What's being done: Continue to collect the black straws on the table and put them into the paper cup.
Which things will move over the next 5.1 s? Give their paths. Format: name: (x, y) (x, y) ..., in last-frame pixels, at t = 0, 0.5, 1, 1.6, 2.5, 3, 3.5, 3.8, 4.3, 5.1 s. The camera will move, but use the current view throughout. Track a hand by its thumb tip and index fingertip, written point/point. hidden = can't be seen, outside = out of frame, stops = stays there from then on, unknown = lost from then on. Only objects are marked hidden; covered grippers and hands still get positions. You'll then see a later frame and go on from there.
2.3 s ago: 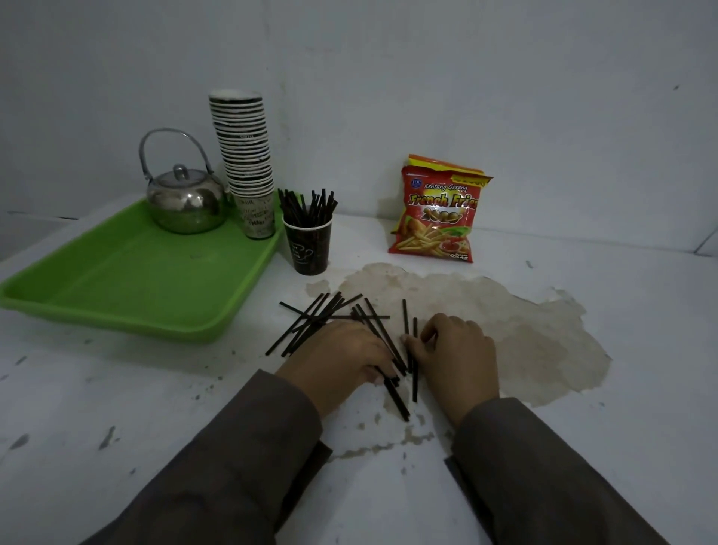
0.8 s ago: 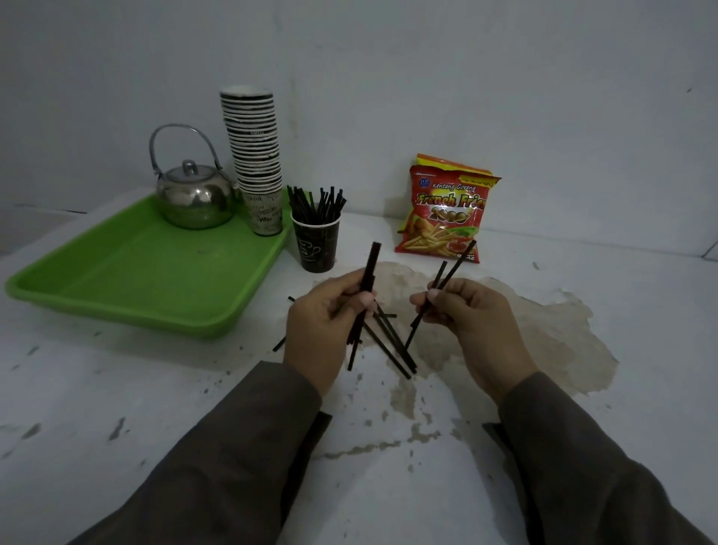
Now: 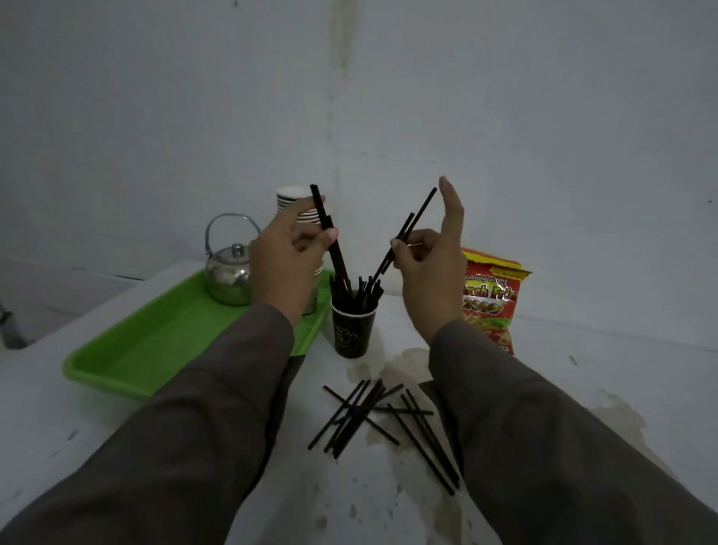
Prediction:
bunch of black straws: (332, 239) (353, 262) (355, 287) hidden hidden hidden hidden hidden hidden hidden
bunch of black straws: (404, 234) (370, 269) (366, 287) hidden hidden hidden hidden hidden hidden hidden
bunch of black straws: (350, 411) (350, 411) (350, 411) (350, 411) (377, 428) (376, 429) (344, 405) (358, 376) (379, 393) (355, 343)
bunch of black straws: (432, 436) (432, 436) (432, 436) (432, 436) (433, 411) (434, 408) (423, 425) (420, 431) (426, 405) (414, 335)
left hand: (334, 229)/(323, 195) (358, 271)/(356, 224) (347, 295)/(350, 262) (366, 406)/(374, 389) (387, 424)/(389, 413) (379, 416)/(386, 417) (337, 389)/(345, 387) (339, 379)/(348, 371) (382, 395)/(387, 388) (358, 340)/(356, 327)
right hand: (397, 240)/(449, 179) (366, 281)/(373, 231) (367, 286)/(366, 255) (433, 407)/(422, 395) (427, 408)/(428, 410) (434, 403)/(428, 397) (416, 422)/(417, 421) (417, 423)/(413, 417) (424, 403)/(421, 408) (423, 312)/(408, 308)

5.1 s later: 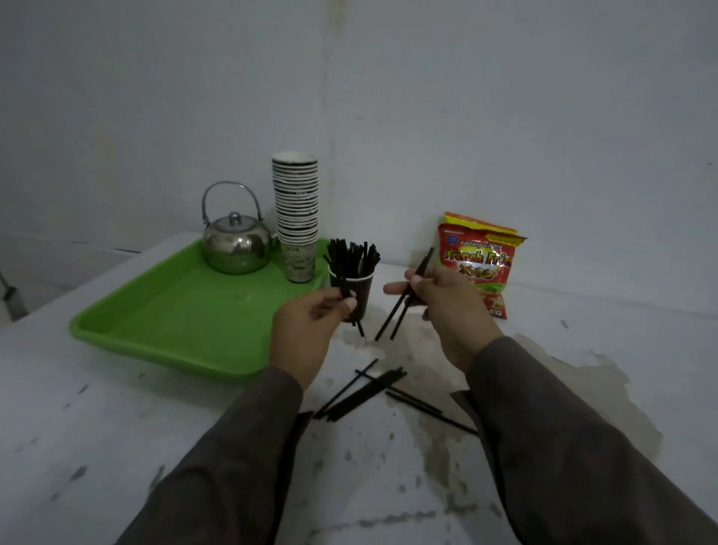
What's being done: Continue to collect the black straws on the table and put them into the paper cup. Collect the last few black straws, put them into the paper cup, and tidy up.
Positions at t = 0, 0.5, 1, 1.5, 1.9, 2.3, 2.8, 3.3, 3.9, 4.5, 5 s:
bunch of black straws: (350, 303) (336, 203) (350, 247) hidden hidden hidden hidden hidden hidden hidden hidden
bunch of black straws: (407, 294) (376, 224) (359, 236) hidden hidden hidden hidden hidden hidden hidden hidden
bunch of black straws: (418, 405) (418, 405) (418, 405) (418, 405) (418, 405) (407, 398) (411, 394) (464, 346) (455, 355) (443, 334) (421, 207)
bunch of black straws: (362, 393) (362, 393) (362, 393) (362, 393) (362, 393) (362, 393) (362, 393) (375, 385) (379, 389) (359, 330) (315, 205)
left hand: (353, 300)/(351, 288) (342, 215)/(320, 155) (350, 258)/(349, 206) (347, 253)/(323, 197) (355, 344)/(351, 311) (381, 382)/(383, 375) (356, 368)/(368, 357) (381, 383)/(377, 362) (380, 382)/(383, 374) (361, 322)/(341, 273) (327, 211)/(287, 160)
right hand: (416, 272)/(402, 269) (375, 221)/(372, 213) (366, 246)/(356, 234) (395, 254)/(390, 229) (411, 367)/(401, 357) (410, 391)/(400, 377) (419, 393)/(408, 384) (457, 347)/(456, 337) (442, 355)/(438, 356) (434, 329)/(440, 316) (413, 207)/(501, 176)

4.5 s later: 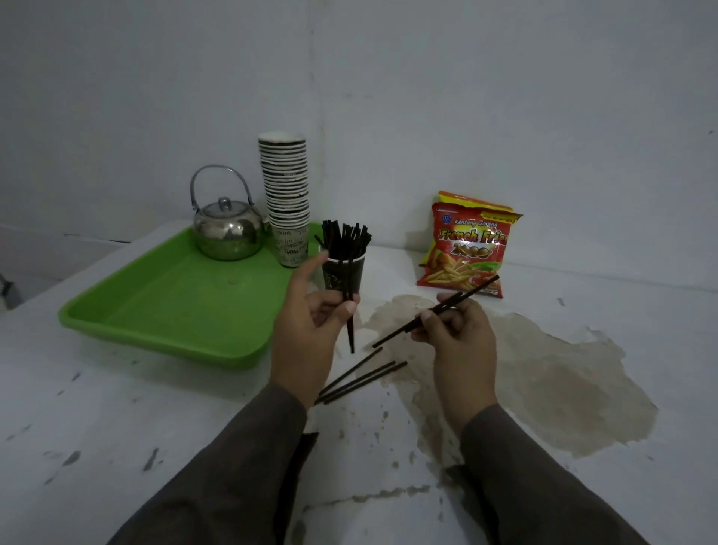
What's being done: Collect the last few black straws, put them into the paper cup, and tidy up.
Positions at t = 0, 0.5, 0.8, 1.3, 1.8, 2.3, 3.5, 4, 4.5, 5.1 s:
bunch of black straws: (435, 311) (415, 186) (394, 189) (384, 210) (375, 210) (366, 228) hidden hidden hidden hidden
bunch of black straws: (349, 309) (299, 181) (303, 191) (328, 214) (331, 226) (330, 230) hidden hidden hidden hidden
pair of black straws: (365, 382) (365, 382) (365, 382) (365, 382) (365, 382) (365, 382) (365, 382) (350, 389) (376, 372) (429, 332)
single black straw: (349, 373) (349, 373) (349, 373) (349, 373) (349, 373) (349, 373) (349, 373) (349, 373) (349, 373) (365, 361)
left hand: (352, 302)/(330, 253) (314, 189)/(268, 135) (315, 202)/(290, 155) (336, 229)/(330, 187) (336, 241)/(338, 203) (325, 234)/(327, 217) (342, 286)/(354, 278) (345, 337)/(358, 331) (336, 337)/(350, 335) (360, 347)/(368, 346)
right hand: (427, 307)/(432, 295) (403, 182)/(492, 146) (382, 189)/(447, 140) (372, 216)/(398, 168) (362, 216)/(390, 172) (357, 234)/(365, 200) (393, 285)/(382, 273) (366, 382)/(344, 367) (383, 365)/(370, 361) (432, 328)/(425, 311)

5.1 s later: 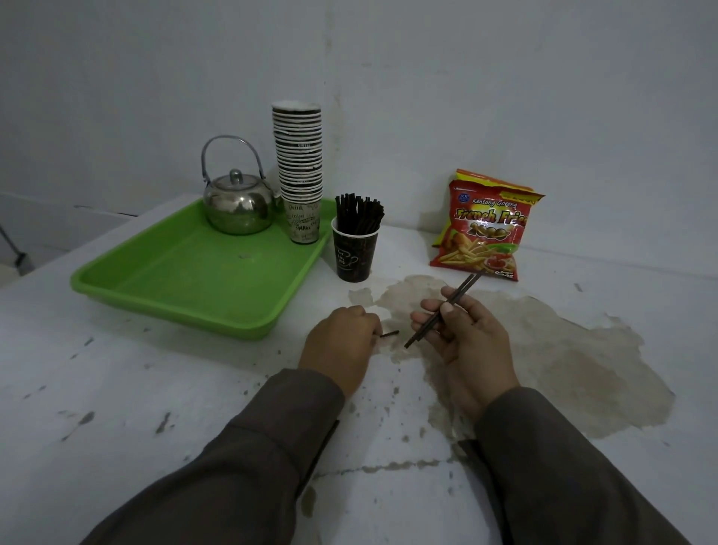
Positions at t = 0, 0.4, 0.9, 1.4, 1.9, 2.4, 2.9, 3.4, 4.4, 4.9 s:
dark paper cup: (355, 254) (355, 254) (355, 254) (355, 254) (355, 254) (355, 254) (361, 249) (384, 252) (386, 224) (390, 227)
pair of black straws: (444, 309) (443, 316) (431, 227) (402, 173) (367, 199) hidden hidden hidden hidden hidden
single black straw: (377, 336) (375, 289) (295, 185) (315, 167) (344, 197) hidden hidden hidden hidden hidden
left hand: (372, 324)/(380, 323) (365, 294)/(377, 293) (290, 190)/(273, 151) (315, 174)/(308, 142) (341, 211)/(350, 191) (331, 215)/(334, 174) (357, 245)/(350, 206) (388, 264)/(389, 227) (394, 242)/(380, 217) (382, 242)/(380, 225)
right hand: (447, 306)/(440, 288) (440, 313)/(449, 289) (430, 228)/(487, 179) (400, 177)/(449, 137) (375, 204)/(368, 185) (380, 205)/(373, 166) (364, 245)/(393, 206) (370, 241)/(398, 220) (391, 215)/(398, 210) (381, 235)/(402, 213)

